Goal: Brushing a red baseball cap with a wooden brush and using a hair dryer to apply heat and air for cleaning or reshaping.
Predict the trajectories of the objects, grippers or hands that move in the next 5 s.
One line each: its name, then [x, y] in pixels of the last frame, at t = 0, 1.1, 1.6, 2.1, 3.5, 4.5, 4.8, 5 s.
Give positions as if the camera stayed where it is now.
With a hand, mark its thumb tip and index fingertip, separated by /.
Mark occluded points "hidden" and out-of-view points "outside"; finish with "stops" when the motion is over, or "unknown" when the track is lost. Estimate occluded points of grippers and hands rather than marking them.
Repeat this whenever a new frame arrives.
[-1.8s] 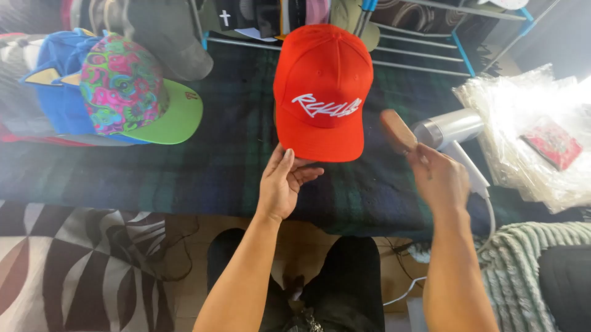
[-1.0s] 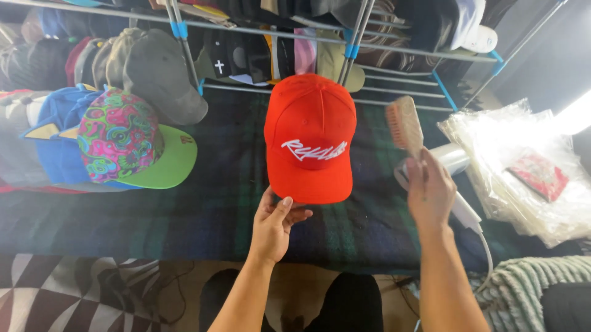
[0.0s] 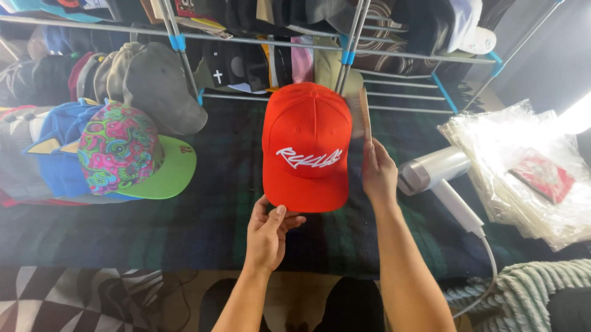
wooden brush: [364, 118] [358, 106] [322, 163] [292, 79] [271, 159] [249, 130] [309, 104] [289, 79]
left hand: [283, 207]/[277, 190] [282, 208]/[279, 195] [295, 229]/[294, 209] [291, 101]/[277, 79] [261, 175]/[256, 151] [244, 149]/[241, 133] [286, 118]/[297, 105] [276, 86]/[280, 90]
right hand: [367, 142]/[364, 138] [371, 135]/[361, 138] [333, 211]/[342, 194] [357, 142]/[362, 131] [341, 168]/[346, 145] stops

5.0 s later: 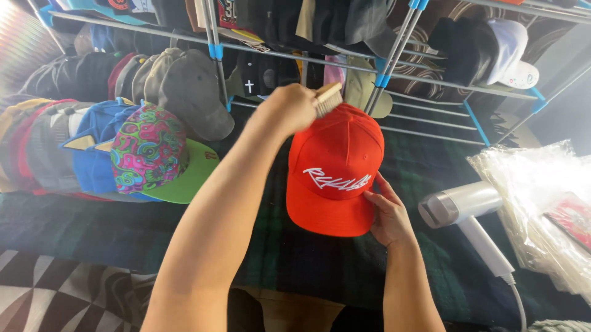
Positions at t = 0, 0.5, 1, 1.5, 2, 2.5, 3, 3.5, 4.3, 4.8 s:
wooden brush: [326, 99] [334, 106] [289, 132] [278, 160] [279, 143] [296, 125] [316, 103] [276, 176] [369, 136] [380, 121]
left hand: [312, 105]/[315, 108] [319, 110]/[326, 106] [280, 155]/[277, 138] [273, 175]/[275, 168] [275, 149]/[269, 145] [286, 138]/[282, 147] [301, 118]/[303, 108] [271, 184]/[269, 179] [333, 240]/[305, 204] [317, 229]/[318, 210]
right hand: [367, 194]/[375, 170] [367, 192]/[374, 169] [367, 194]/[373, 171] [367, 194]/[374, 170] [371, 193]/[376, 171] [367, 192]/[374, 168] [368, 192]/[375, 169] [366, 193]/[374, 168] [400, 184]/[400, 154] [385, 156]/[384, 163]

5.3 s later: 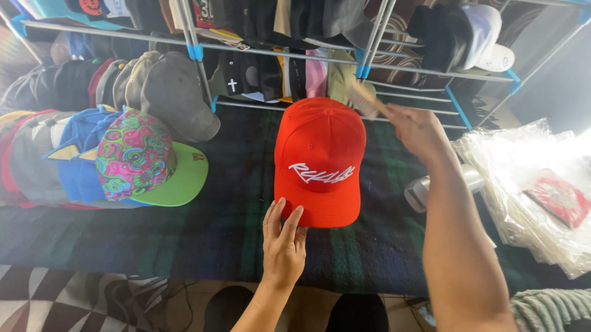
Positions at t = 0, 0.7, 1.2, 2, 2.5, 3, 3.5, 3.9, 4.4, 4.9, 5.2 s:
wooden brush: [368, 101] [382, 158] [362, 156] [371, 179] [377, 165] [381, 101] [377, 124] [374, 139] [383, 159] [382, 159] [388, 153]
left hand: [304, 224]/[301, 208] [294, 240]/[286, 224] unknown
right hand: [392, 112]/[385, 108] [387, 184]/[388, 171] [373, 202]/[378, 183] [376, 205]/[380, 188] [378, 196]/[374, 186] [395, 122]/[393, 112] [367, 134]/[360, 137] [381, 151]/[379, 149] [388, 185]/[389, 176] [385, 187]/[391, 170] [386, 192]/[393, 171]

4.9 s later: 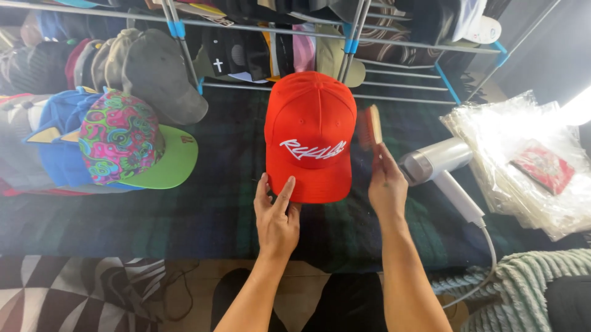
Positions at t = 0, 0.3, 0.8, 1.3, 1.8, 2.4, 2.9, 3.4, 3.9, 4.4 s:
wooden brush: [372, 130] [378, 123] [342, 109] [314, 92] [284, 171] [272, 181] [332, 187] [345, 162] [360, 57] [350, 119]
left hand: [298, 200]/[290, 178] [297, 201]/[290, 179] [299, 202]/[287, 177] [286, 204]/[268, 177] [272, 201]/[267, 178] [272, 206]/[272, 180] [277, 194]/[271, 178] [283, 196]/[268, 174] [283, 196]/[275, 177] [282, 195]/[275, 177]
right hand: [376, 158]/[381, 140] [376, 162]/[383, 141] [356, 155]/[352, 136] [350, 123]/[346, 105] [317, 188]/[310, 175] [308, 197]/[297, 184] [368, 217]/[362, 208] [375, 192]/[376, 182] [379, 107]/[382, 102] [366, 152]/[372, 135]

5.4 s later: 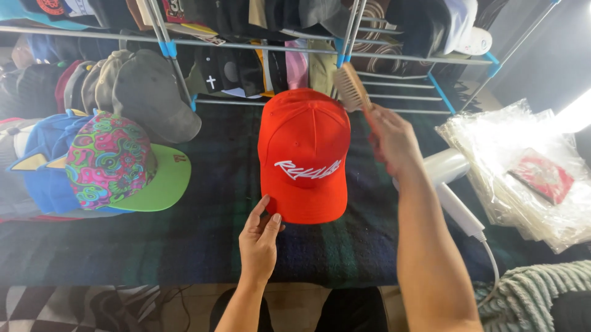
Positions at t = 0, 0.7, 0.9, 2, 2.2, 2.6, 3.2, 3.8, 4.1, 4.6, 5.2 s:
wooden brush: [354, 90] [356, 157] [380, 141] [247, 88] [252, 118] [242, 168] [253, 103] [280, 83] [259, 91] [238, 170] [366, 238]
white hair dryer: [443, 168] [443, 168] [443, 168] [443, 168] [443, 168] [443, 168] [443, 168] [443, 168] [443, 168] [443, 168] [433, 177]
left hand: [276, 217]/[267, 197] [275, 216]/[267, 197] [271, 213]/[274, 202] [240, 104]/[239, 107] [245, 145]/[241, 132] [238, 178]/[234, 173] [245, 120]/[242, 111] [268, 98]/[258, 101] [254, 108]/[250, 110] [224, 178]/[226, 177] [362, 240]/[358, 240]
right hand: [373, 114]/[365, 110] [365, 176]/[360, 171] [375, 188]/[377, 181] [345, 151]/[345, 140] [343, 153]/[343, 142] [341, 158]/[342, 143] [340, 157]/[344, 141] [341, 157]/[345, 142] [340, 158]/[344, 143] [341, 159]/[344, 144] [443, 208]/[464, 189]

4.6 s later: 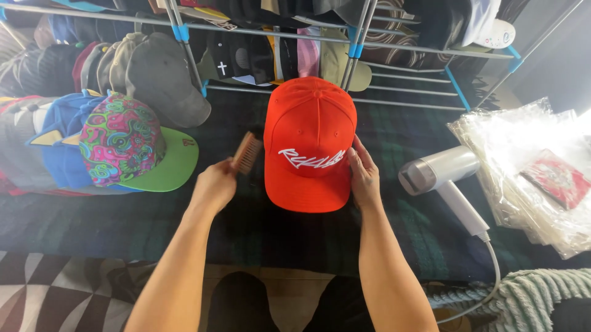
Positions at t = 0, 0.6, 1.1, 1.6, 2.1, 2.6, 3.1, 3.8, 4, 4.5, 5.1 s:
wooden brush: [245, 155] [366, 228] [399, 181] [385, 173] stops
white hair dryer: [440, 171] [441, 173] [520, 173] [276, 184] [238, 57] [280, 42] [221, 103] [228, 89] [234, 78] [224, 35] [285, 32]
left hand: [230, 162]/[233, 161] [361, 229]/[359, 230] [391, 185]/[390, 182] [308, 220]/[313, 209] [238, 96]/[222, 93] [254, 65]/[252, 64] [226, 135]/[218, 145] [223, 111]/[221, 121] [228, 100]/[223, 109] [229, 68]/[215, 73] [260, 55]/[249, 55]
right hand: [346, 149]/[351, 134] [448, 205]/[472, 187] [478, 226]/[514, 206] [293, 254]/[308, 212] [359, 116]/[355, 108] [353, 117]/[334, 114] [357, 115]/[336, 116] [355, 111]/[328, 117] [353, 111]/[328, 119] [352, 116]/[335, 117] [352, 117]/[337, 121]

